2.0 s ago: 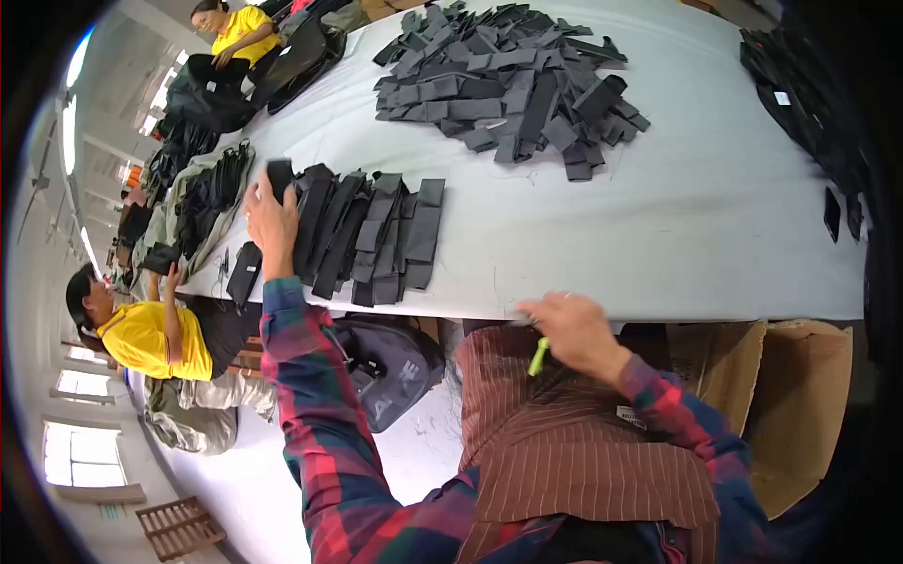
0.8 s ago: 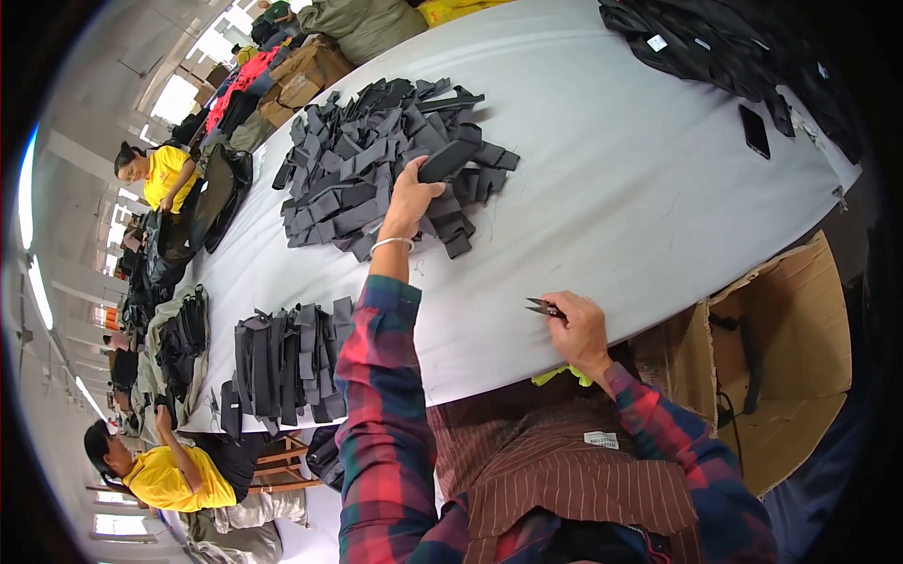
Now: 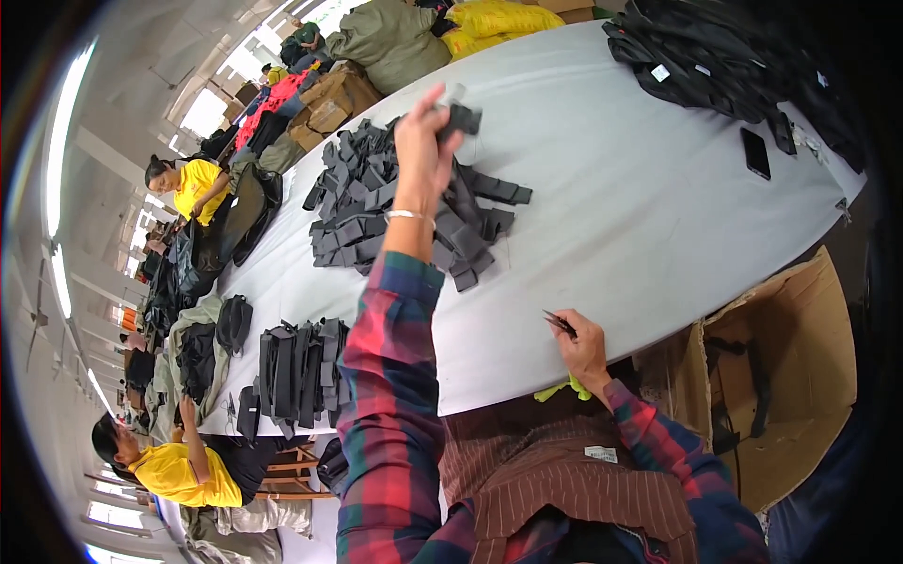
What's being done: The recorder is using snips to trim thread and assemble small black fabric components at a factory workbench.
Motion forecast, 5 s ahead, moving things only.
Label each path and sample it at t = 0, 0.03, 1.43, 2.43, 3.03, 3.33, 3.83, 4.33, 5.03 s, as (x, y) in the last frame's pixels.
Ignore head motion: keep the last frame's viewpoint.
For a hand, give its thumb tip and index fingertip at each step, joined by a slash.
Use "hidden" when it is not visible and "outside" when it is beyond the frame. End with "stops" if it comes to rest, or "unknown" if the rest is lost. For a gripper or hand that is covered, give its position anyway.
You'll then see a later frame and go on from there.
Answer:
thread snips with yellow-green cord: (562, 324) (561, 325) (487, 307) (493, 290) (521, 314) (539, 316) (528, 346) (488, 390) (482, 397)
black and grey fabric strap: (459, 120) (454, 110) (470, 355) (480, 348) (476, 372) (470, 337) (458, 365) (434, 360) (451, 360)
left hand: (440, 116)/(438, 92) (442, 96)/(440, 71) (469, 396)/(466, 364) (476, 394)/(475, 362) (446, 401)/(455, 372) (417, 376)/(432, 360) (481, 381)/(481, 350) (452, 379)/(452, 345) (457, 374)/(474, 350)
right hand: (554, 327)/(554, 319) (554, 327)/(554, 320) (478, 310)/(481, 307) (479, 286)/(486, 290) (508, 325)/(504, 316) (517, 322)/(524, 321) (506, 353)/(513, 353) (486, 395)/(482, 375) (485, 402)/(479, 390)

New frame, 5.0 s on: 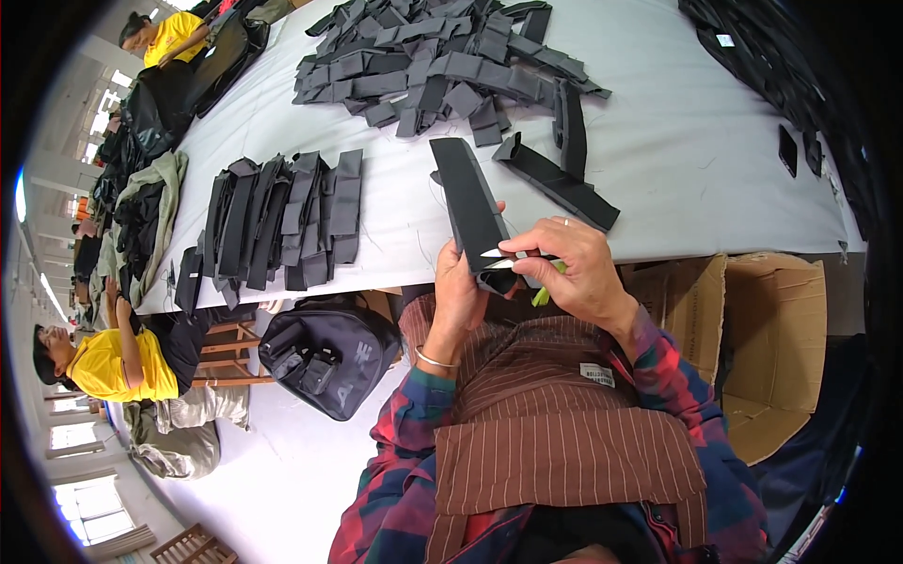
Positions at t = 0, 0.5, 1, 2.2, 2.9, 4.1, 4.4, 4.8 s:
thread snips with yellow-green cord: (514, 258) (514, 255) (517, 237) (540, 233) (554, 216) (583, 226) (566, 216) (587, 195)
black and grey fabric strap: (471, 209) (476, 206) (486, 211) (492, 218) (507, 254) (510, 249) (524, 250) (533, 240)
left hand: (480, 226)/(498, 204) (490, 235)/(502, 213) (504, 250)/(514, 243) (503, 249)/(518, 221) (525, 275)/(527, 253) (498, 275)/(505, 252) (510, 283)/(519, 269) (511, 269)/(519, 261)
right hand: (516, 264)/(511, 248) (518, 261)/(515, 247) (520, 240)/(519, 226) (543, 239)/(540, 227) (537, 223)/(536, 211) (564, 245)/(558, 225) (544, 220)/(557, 226) (560, 202)/(569, 220)

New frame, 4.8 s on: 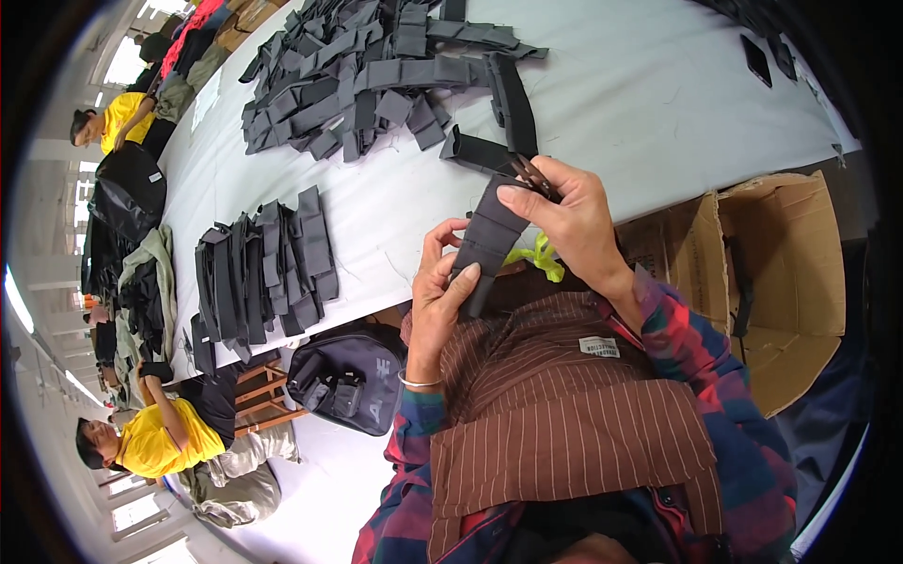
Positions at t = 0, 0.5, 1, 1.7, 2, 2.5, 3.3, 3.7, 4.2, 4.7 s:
thread snips with yellow-green cord: (533, 176) (528, 191) (526, 189) (512, 259) (510, 260) (497, 243) (502, 234) (506, 234) (514, 231) (519, 234)
black and grey fabric strap: (491, 237) (480, 236) (476, 240) (482, 247) (485, 248) (480, 252) (480, 242) (480, 241) (464, 245) (502, 219)
left hand: (480, 270)/(487, 259) (475, 248)/(477, 237) (466, 253)/(470, 242) (473, 256)/(476, 254) (477, 258)/(478, 258) (481, 258)/(481, 257) (482, 264)/(471, 256) (480, 265)/(473, 256) (470, 266)/(463, 257) (492, 271)/(474, 262)
right hand: (505, 193)/(521, 208) (494, 203)/(508, 211) (507, 210)/(513, 180) (517, 265)/(517, 246) (517, 264)/(519, 249) (502, 244)/(499, 230) (503, 239)/(508, 230) (506, 238)/(515, 231) (504, 235)/(510, 225) (505, 240)/(504, 228)

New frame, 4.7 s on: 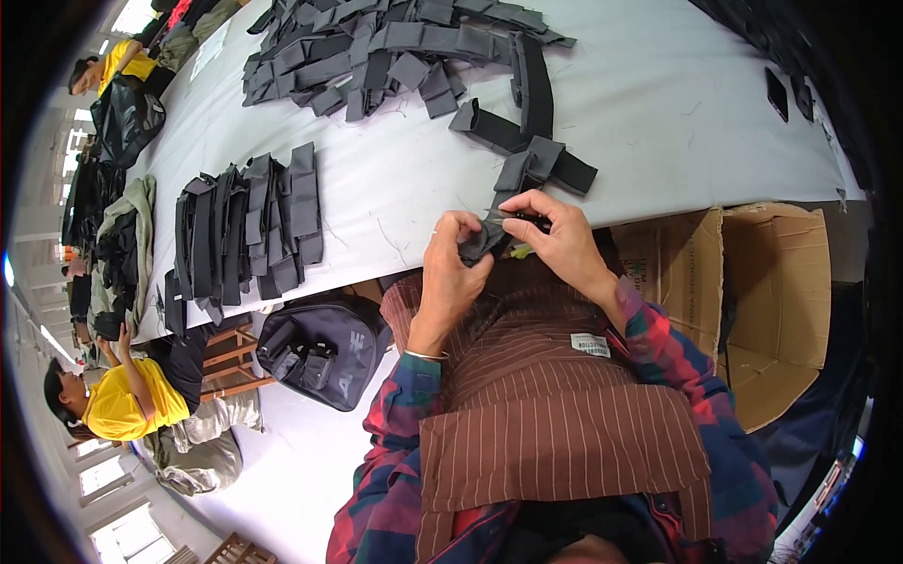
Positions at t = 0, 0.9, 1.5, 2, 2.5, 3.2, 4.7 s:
thread snips with yellow-green cord: (522, 219) (511, 232) (508, 244) (514, 248) (503, 246) (515, 228) (533, 249)
black and grey fabric strap: (505, 200) (486, 206) (476, 210) (478, 213) (479, 205) (486, 207) (463, 209)
left hand: (487, 253)/(470, 242) (482, 256)/(462, 262) (479, 259)/(462, 269) (479, 259)/(465, 268) (479, 271)/(471, 272) (473, 251)/(467, 239) (481, 237)/(475, 212)
right hand: (507, 223)/(507, 211) (518, 242)/(519, 226) (516, 252)/(523, 240) (518, 256)/(522, 241) (503, 253)/(510, 239) (504, 249)/(503, 211) (535, 258)/(536, 238)

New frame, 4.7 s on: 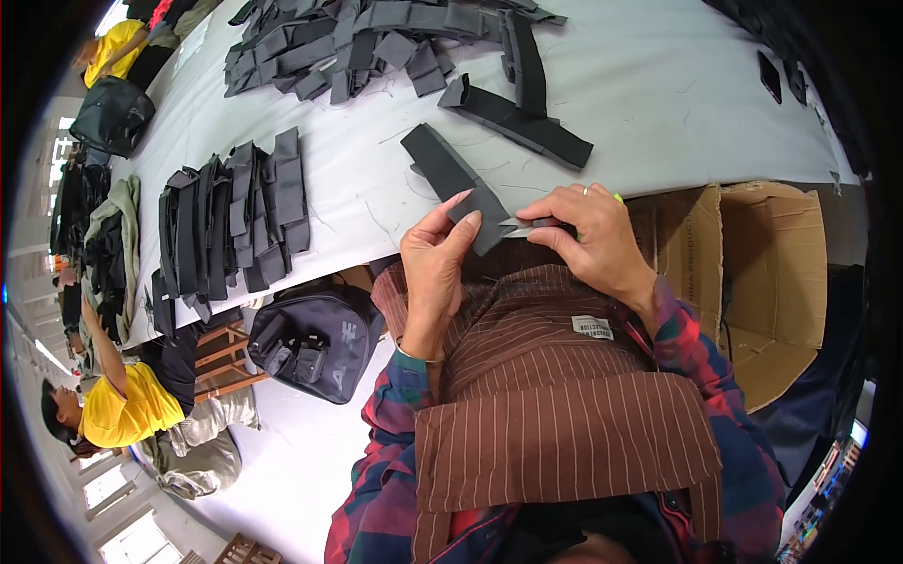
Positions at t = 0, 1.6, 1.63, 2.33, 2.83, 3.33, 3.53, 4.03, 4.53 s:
thread snips with yellow-green cord: (531, 226) (537, 169) (535, 172) (501, 223) (574, 135) (542, 219) (523, 245) (534, 217) (506, 216)
black and grey fabric strap: (456, 188) (476, 277) (477, 277) (488, 285) (502, 213) (468, 207) (459, 195) (423, 209) (414, 212)
left hand: (475, 216)/(469, 190) (442, 205)/(473, 182) (441, 205)/(471, 182) (435, 203)/(461, 180) (496, 270)/(481, 208) (457, 226)/(437, 177) (419, 202)/(423, 175) (446, 212)/(406, 170) (445, 214)/(369, 174)
right hand: (533, 235)/(533, 214) (519, 179)/(506, 159) (519, 179)/(507, 154) (490, 224)/(486, 200) (547, 154)/(535, 170) (517, 240)/(498, 208) (528, 251)/(497, 225) (533, 233)/(515, 208) (518, 223)/(514, 207)

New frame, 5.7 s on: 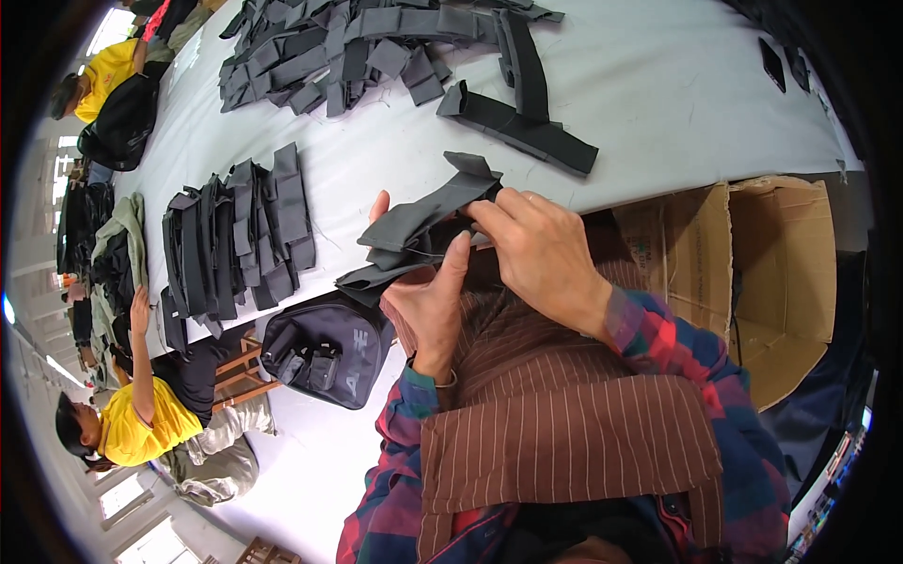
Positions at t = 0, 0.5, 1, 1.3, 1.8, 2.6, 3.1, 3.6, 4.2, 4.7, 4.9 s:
thread snips with yellow-green cord: (480, 230) (481, 229) (482, 228) (484, 228) (497, 223) (499, 220) (490, 197) (516, 224) (513, 306) (492, 250) (489, 251)
black and grey fabric strap: (420, 228) (423, 228) (425, 227) (425, 227) (436, 231) (485, 263) (493, 282) (488, 297) (491, 264) (479, 261) (480, 261)
right hand: (497, 231)/(481, 215) (499, 232)/(483, 213) (500, 231)/(485, 215) (501, 230)/(488, 216) (517, 224)/(500, 204) (509, 224)/(500, 204) (505, 198)/(496, 186) (514, 235)/(505, 214) (526, 283)/(504, 281) (504, 259)/(493, 240) (500, 254)/(493, 241)

